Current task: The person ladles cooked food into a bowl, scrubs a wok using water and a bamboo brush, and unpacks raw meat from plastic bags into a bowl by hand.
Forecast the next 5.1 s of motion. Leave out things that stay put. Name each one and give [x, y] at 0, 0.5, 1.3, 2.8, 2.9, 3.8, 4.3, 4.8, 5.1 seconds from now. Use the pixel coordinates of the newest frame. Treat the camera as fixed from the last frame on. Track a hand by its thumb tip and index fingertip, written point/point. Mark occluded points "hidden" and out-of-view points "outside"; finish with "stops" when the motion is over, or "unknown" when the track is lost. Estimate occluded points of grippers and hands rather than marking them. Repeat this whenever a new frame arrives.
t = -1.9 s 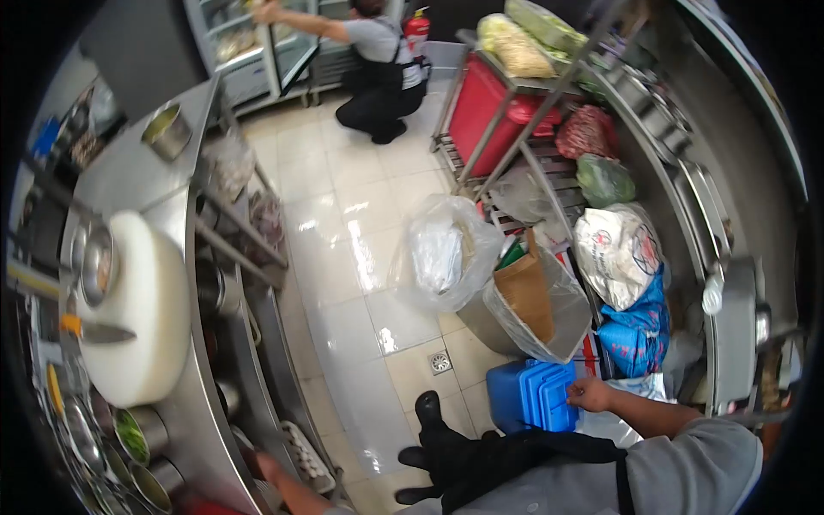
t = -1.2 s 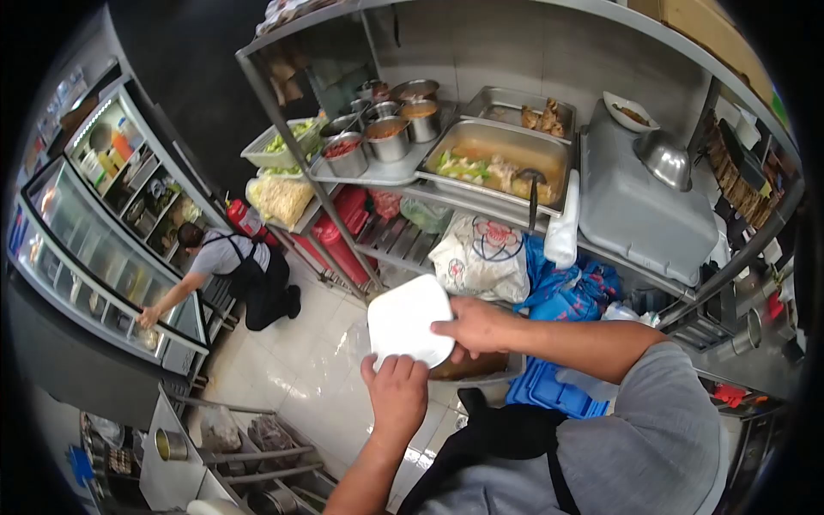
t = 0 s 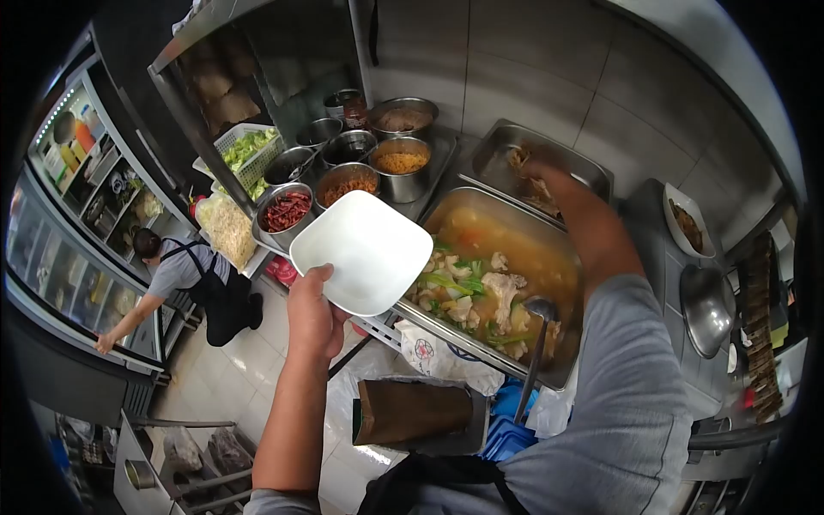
white square bowl: [362, 252] [446, 217] [436, 284] hidden hidden hidden hidden hidden hidden
fried fish: [532, 175] [483, 161] [440, 296] hidden hidden hidden hidden hidden hidden
left hand: [327, 267]/[337, 255] [416, 224]/[427, 216] [408, 306]/[421, 273] unknown
right hand: [520, 174]/[533, 157] [476, 161]/[487, 158] [472, 258]/[477, 244] unknown

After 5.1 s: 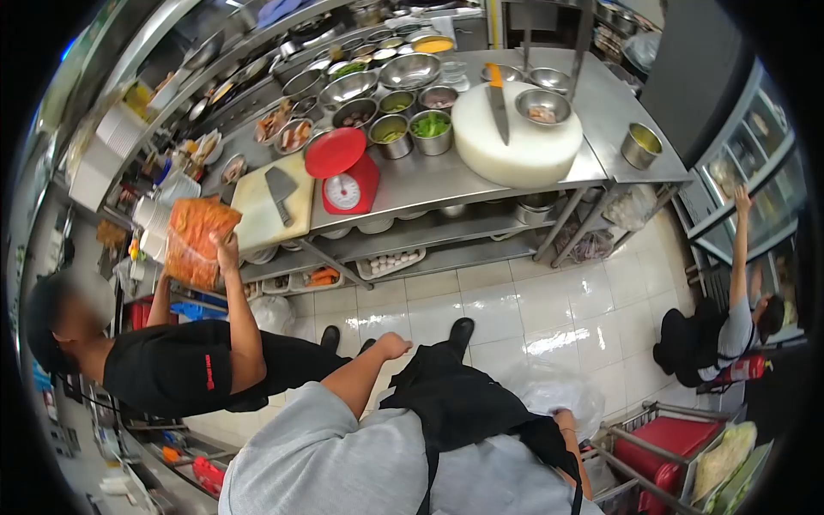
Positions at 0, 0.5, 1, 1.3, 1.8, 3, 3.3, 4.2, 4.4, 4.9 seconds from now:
left hand: [409, 347]/[404, 346] [397, 304]/[396, 310] [442, 248]/[439, 252] [453, 246]/[450, 249] [489, 306]/[485, 302] outside outside unknown
right hand: [539, 413]/[551, 407] [533, 395]/[543, 392] [476, 457]/[482, 464] [462, 459]/[466, 467] outside unknown

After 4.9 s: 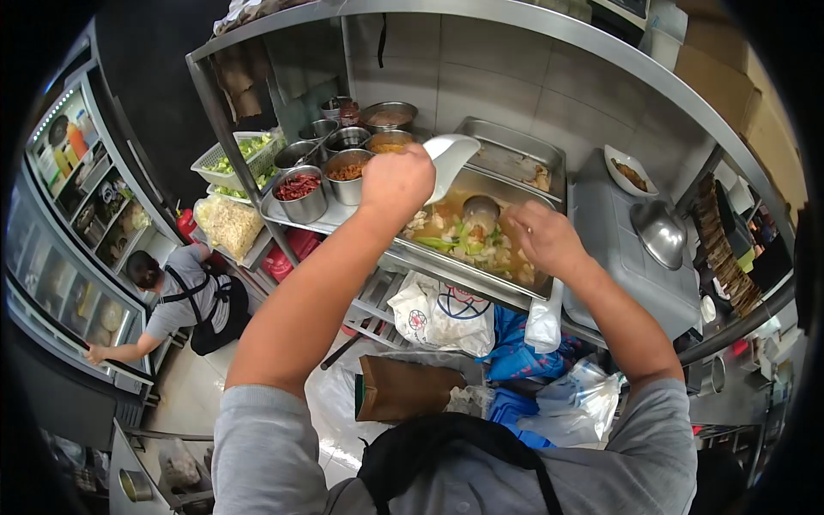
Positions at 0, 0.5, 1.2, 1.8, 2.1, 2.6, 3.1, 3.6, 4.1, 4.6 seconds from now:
white square bowl: [445, 160] [379, 176] [355, 341] [335, 452] [255, 496] [200, 470] [168, 444] [229, 448] [327, 352] [350, 339]
metal ladle: [500, 216] [499, 228] [507, 273] hidden hidden hidden hidden [499, 272] [511, 264] [513, 262]
left hand: [410, 172]/[404, 176] [342, 189]/[352, 208] [324, 371]/[338, 371] [314, 482]/[329, 479] outside/[256, 514] outside/[217, 510] [160, 461]/[161, 448] [210, 460]/[215, 443] [295, 367]/[303, 345] [318, 351]/[329, 330]
right hand: [517, 223]/[514, 213] [517, 246]/[507, 233] [548, 309]/[529, 290] [381, 428]/[385, 434] [272, 476]/[282, 483] [210, 458]/[216, 468] [180, 436]/[186, 443] [469, 353]/[508, 346] [541, 296]/[542, 278] [544, 330]/[528, 294]

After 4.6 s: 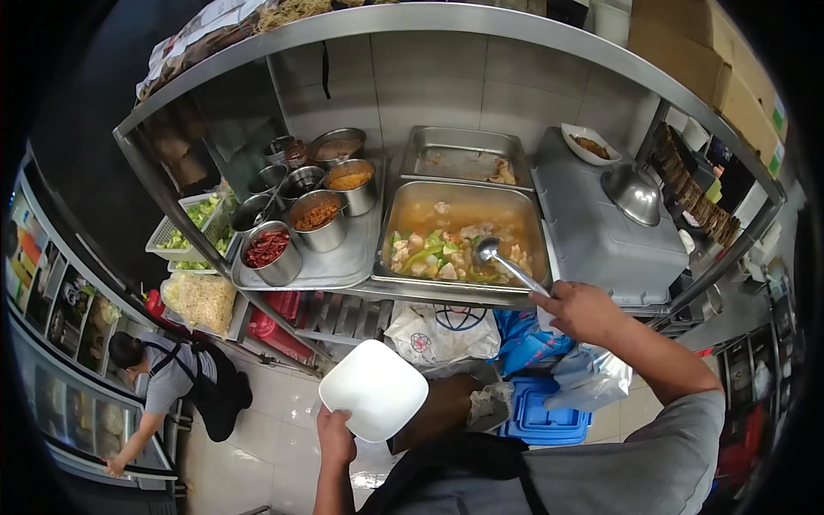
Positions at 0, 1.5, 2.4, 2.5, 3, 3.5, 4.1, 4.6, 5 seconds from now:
white square bowl: [373, 390] [412, 346] [404, 336] [395, 340] [415, 257] [426, 245] [356, 301] [357, 320] [367, 320]
metal ladle: [512, 268] [460, 181] [445, 239] [448, 237] [483, 174] [465, 216] [489, 244] [428, 234] [432, 243]
left hand: [347, 412]/[349, 388] [384, 371]/[382, 347] [380, 358]/[380, 342] [369, 362]/[370, 346] [384, 274]/[390, 268] [402, 259]/[409, 254] [330, 325]/[336, 311] [332, 344]/[336, 328] [342, 346]/[348, 330]
right hand: [559, 323]/[536, 295] [460, 177]/[465, 174] [457, 216]/[455, 226] [466, 213]/[464, 223] [509, 145]/[506, 157] [487, 218]/[481, 207] [486, 215]/[498, 229] [443, 218]/[443, 229] [439, 228]/[440, 241]

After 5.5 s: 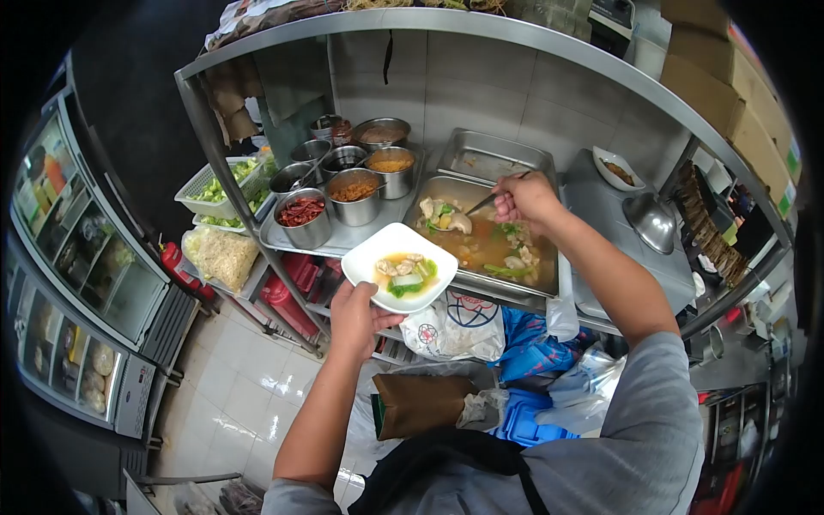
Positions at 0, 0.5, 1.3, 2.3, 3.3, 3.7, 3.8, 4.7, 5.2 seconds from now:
white square bowl: [399, 268] [431, 249] [406, 303] [405, 297] [400, 289] [394, 287] [394, 288] [394, 300] [397, 295]
metal ladle: [479, 206] [470, 213] [449, 230] [414, 253] [444, 221] [429, 233] [420, 229] [361, 276] [424, 234]
left hand: [372, 285]/[380, 275] [405, 262]/[411, 251] [378, 320]/[385, 308] [383, 317]/[386, 301] [378, 310]/[382, 297] [374, 306]/[377, 294] [374, 307]/[376, 293] [371, 322]/[376, 308] [375, 317]/[379, 304]
right hand: [500, 183]/[496, 192] [495, 227]/[488, 217] [466, 213]/[467, 227] [481, 210]/[474, 220] [463, 207]/[471, 213] [472, 202]/[469, 215] [475, 195]/[471, 208] [475, 269]/[473, 253] [459, 210]/[460, 219]

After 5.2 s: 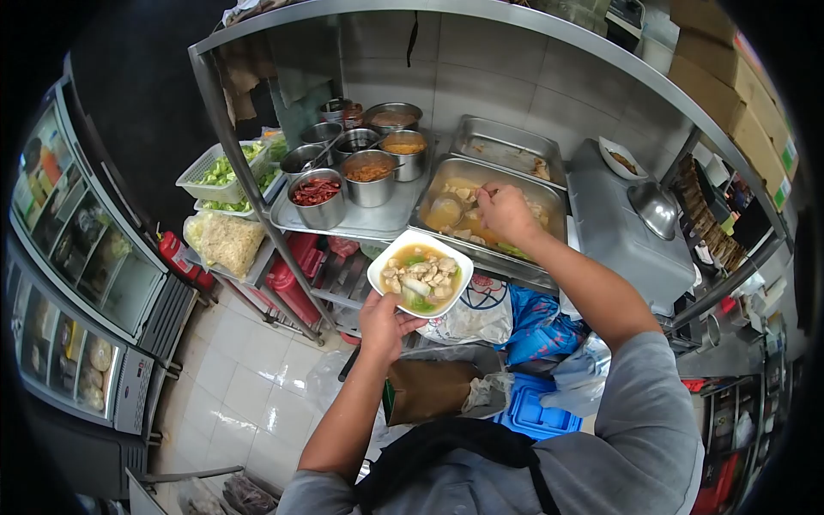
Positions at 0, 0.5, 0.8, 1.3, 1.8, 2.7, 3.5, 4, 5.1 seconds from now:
white square bowl: [420, 273] [420, 273] [418, 276] [418, 273] [419, 272] [393, 330] outside outside hidden
metal ladle: [466, 205] [469, 209] [444, 249] [543, 226] [572, 212] [572, 212] hidden hidden hidden
white dish of brown meat: [622, 160] [622, 160] [622, 160] [622, 160] [622, 160] [607, 148] hidden hidden hidden
left hand: [399, 294]/[400, 282] [400, 294]/[402, 279] [395, 296]/[395, 283] [398, 297]/[400, 283] [399, 294]/[398, 277] [377, 366]/[369, 339] outside outside unknown
right hand: [480, 190]/[480, 199] [497, 180]/[493, 191] [474, 242]/[466, 238] [565, 225]/[561, 228] [619, 223]/[618, 219] [618, 164]/[609, 163] unknown

